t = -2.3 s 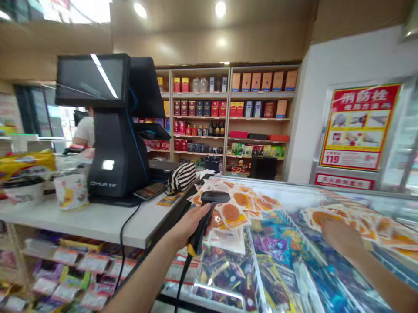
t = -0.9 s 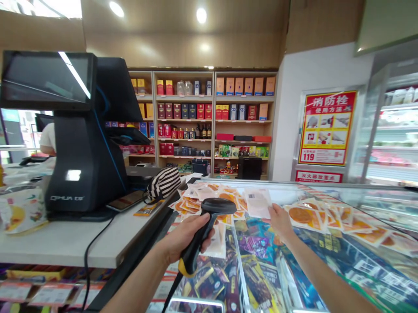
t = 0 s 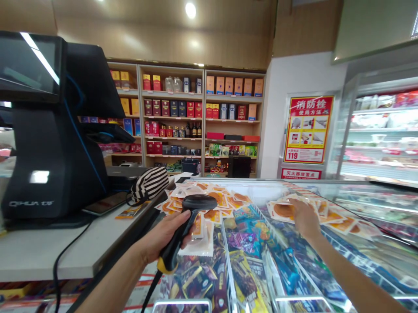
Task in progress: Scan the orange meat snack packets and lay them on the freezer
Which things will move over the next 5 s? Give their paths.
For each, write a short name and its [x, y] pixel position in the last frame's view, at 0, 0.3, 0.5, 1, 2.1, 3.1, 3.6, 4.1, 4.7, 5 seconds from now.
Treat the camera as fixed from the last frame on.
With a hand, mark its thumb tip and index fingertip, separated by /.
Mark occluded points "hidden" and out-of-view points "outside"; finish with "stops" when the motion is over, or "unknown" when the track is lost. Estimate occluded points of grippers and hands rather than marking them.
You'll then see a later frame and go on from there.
black and yellow barcode scanner: [185, 227] [179, 229] [173, 230] [152, 237] [191, 228] [184, 226] [172, 231] [175, 235] [196, 232] [184, 226]
orange meat snack packet: [299, 202] [301, 208] [324, 244] stops
orange meat snack packet: hidden hidden hidden [207, 212] [237, 199] [299, 209] [309, 223] stops
orange meat snack packet: hidden hidden hidden hidden hidden [223, 207] [223, 207] [229, 202] [246, 205] [265, 202]
left hand: [191, 211]/[193, 223] [187, 213]/[188, 228] [180, 216]/[182, 230] [161, 221]/[163, 239] [196, 213]/[199, 224] [189, 212]/[191, 225] [178, 215]/[180, 230] [181, 220]/[183, 236] [201, 218]/[202, 231] [190, 212]/[192, 226]
right hand: [296, 208]/[287, 199] [311, 221]/[302, 211] [280, 213]/[274, 203] [216, 213]/[213, 201] [246, 200]/[244, 204] [299, 215]/[289, 206] [229, 216]/[230, 202] [239, 198]/[235, 200] [259, 193]/[253, 195] [276, 191]/[271, 190]

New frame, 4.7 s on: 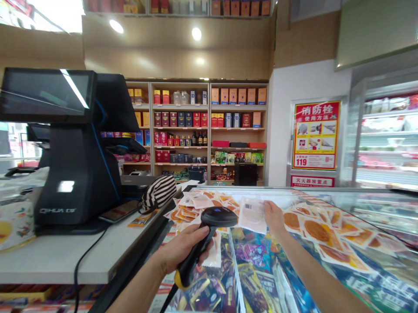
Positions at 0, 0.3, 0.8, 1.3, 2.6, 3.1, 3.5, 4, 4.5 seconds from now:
black and yellow barcode scanner: [204, 241] [193, 234] [172, 239] [157, 244] [202, 238] [192, 236] [175, 238] [162, 248] [157, 249]
orange meat snack packet: [253, 215] [272, 212] [284, 227] [288, 234] stops
orange meat snack packet: [194, 236] [194, 236] [194, 236] [182, 237] [248, 209] [262, 203] [301, 214] [300, 218] [300, 218]
left hand: [209, 227]/[210, 240] [199, 221]/[200, 234] [178, 224]/[180, 238] [162, 228]/[165, 243] [207, 223]/[210, 235] [197, 222]/[199, 235] [181, 224]/[183, 238] [167, 231]/[171, 247] [163, 233]/[167, 247]
right hand: [266, 202]/[261, 205] [283, 200]/[279, 199] [277, 233]/[276, 233] [200, 249]/[201, 225] [258, 212]/[253, 210] [273, 207]/[269, 204] [301, 220]/[293, 213] [228, 238]/[226, 226] [208, 231]/[208, 223]

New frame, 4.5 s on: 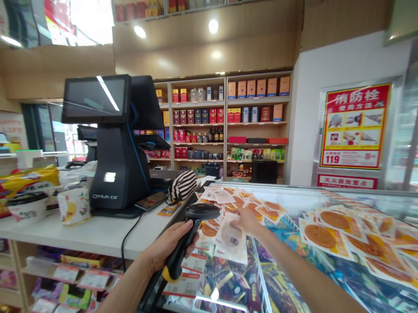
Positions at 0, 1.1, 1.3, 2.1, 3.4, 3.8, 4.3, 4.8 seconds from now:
black and yellow barcode scanner: [189, 237] [222, 237] [224, 236] [223, 227] [206, 215] [211, 221] [216, 220] [209, 221]
orange meat snack packet: [230, 230] [267, 204] [265, 204] [266, 202] [271, 208] [267, 210] [263, 209] [260, 212]
left hand: [193, 222]/[197, 235] [225, 222]/[234, 232] [227, 220]/[235, 233] [222, 211]/[234, 223] [215, 205]/[214, 208] [220, 211]/[218, 219] [220, 203]/[222, 215] [217, 208]/[218, 216]
right hand: [232, 225]/[231, 217] [275, 207]/[277, 207] [273, 208]/[275, 206] [270, 209]/[273, 205] [270, 217]/[274, 212] [267, 217]/[269, 217] [265, 213]/[270, 212] [262, 214]/[265, 211]

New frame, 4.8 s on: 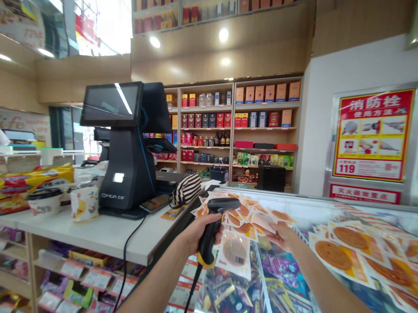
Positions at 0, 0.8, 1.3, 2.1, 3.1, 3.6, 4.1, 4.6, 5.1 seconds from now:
black and yellow barcode scanner: [212, 228] [215, 235] [213, 237] [214, 240] [199, 233] [194, 243] [191, 250] [227, 241] [231, 242]
orange meat snack packet: [265, 222] [272, 218] [269, 220] [266, 220] [356, 212] hidden hidden hidden hidden
orange meat snack packet: [234, 252] [234, 252] [234, 252] [234, 252] [234, 252] [234, 252] [239, 254] [291, 216] [284, 219]
left hand: [220, 215]/[221, 224] [228, 229]/[225, 234] [225, 233]/[223, 237] [227, 237]/[224, 238] [211, 225]/[207, 234] [204, 235]/[202, 241] [206, 240]/[203, 249] [238, 234]/[233, 242] [245, 237]/[239, 244]
right hand: [268, 224]/[271, 221] [277, 226]/[279, 220] [275, 227]/[275, 223] [272, 228]/[272, 221] [358, 229]/[348, 216] unknown

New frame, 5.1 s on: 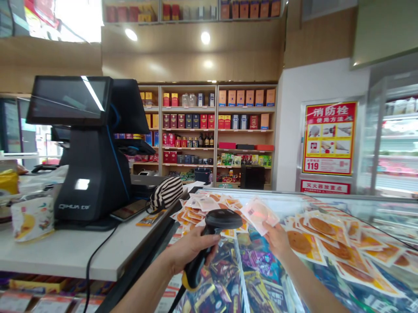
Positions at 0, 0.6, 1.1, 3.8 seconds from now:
black and yellow barcode scanner: [207, 243] [203, 243] [202, 242] [197, 243]
left hand: [219, 238]/[215, 245] [214, 234]/[213, 242] [212, 232]/[210, 240] [209, 230]/[209, 236]

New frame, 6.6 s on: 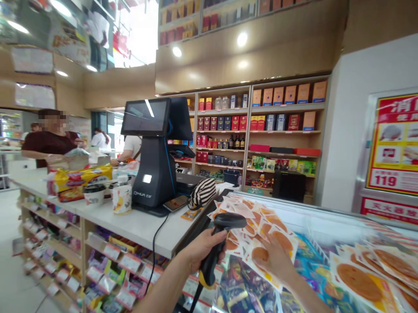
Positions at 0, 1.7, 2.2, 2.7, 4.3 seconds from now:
black and yellow barcode scanner: [217, 244] [217, 235] [212, 237] [216, 240] [229, 234]
orange meat snack packet: [265, 258] [352, 217] hidden hidden hidden
orange meat snack packet: [282, 242] [282, 242] hidden hidden [363, 249]
left hand: [227, 231]/[225, 243] [224, 223]/[223, 232] [219, 227]/[218, 234] [228, 227]/[226, 239] [240, 222]/[235, 234]
right hand: [258, 259]/[259, 237] [347, 225]/[336, 214] unknown

